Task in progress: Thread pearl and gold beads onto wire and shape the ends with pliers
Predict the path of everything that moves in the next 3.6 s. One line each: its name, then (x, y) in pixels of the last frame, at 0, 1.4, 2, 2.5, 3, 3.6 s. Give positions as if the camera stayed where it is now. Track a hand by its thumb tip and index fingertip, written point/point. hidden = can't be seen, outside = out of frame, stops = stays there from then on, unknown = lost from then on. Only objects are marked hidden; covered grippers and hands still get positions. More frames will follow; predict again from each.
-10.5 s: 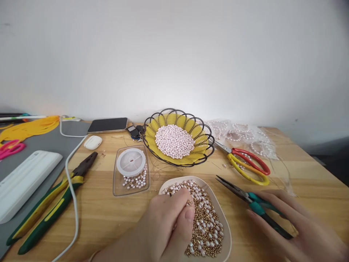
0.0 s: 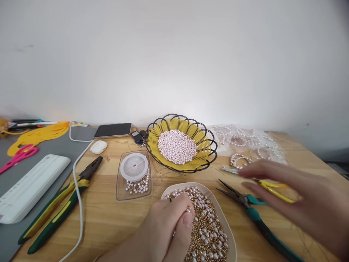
scissors with red and yellow handles: (262, 182) (257, 175) stops
wire piece with pearl and gold beads: (189, 210) (187, 205) (188, 209) (184, 202) (189, 205) (198, 215)
left hand: (193, 210)/(185, 234) (187, 209)/(201, 222) (194, 211)/(209, 226) (187, 200)/(185, 229) (193, 205)/(188, 234) (203, 216)/(211, 235)
right hand: (248, 187)/(246, 180) (199, 199)/(190, 211) (199, 205)/(192, 219) (207, 197)/(203, 182) (259, 212)/(247, 187) (206, 213)/(196, 218)

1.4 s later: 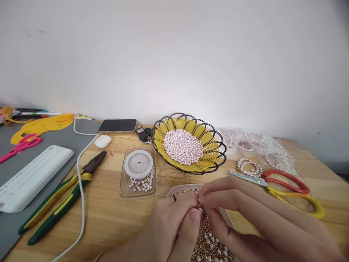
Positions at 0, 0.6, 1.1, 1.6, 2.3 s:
wire piece with pearl and gold beads: (200, 208) (201, 212) (196, 204) (201, 208) (211, 219)
left hand: (200, 212)/(214, 227) (209, 216)/(222, 232) (201, 203)/(196, 233) (207, 208)/(198, 238) (219, 221)/(224, 241)
right hand: (212, 202)/(205, 215) (212, 209)/(207, 224) (219, 201)/(215, 185) (266, 219)/(255, 193) (219, 218)/(211, 223)

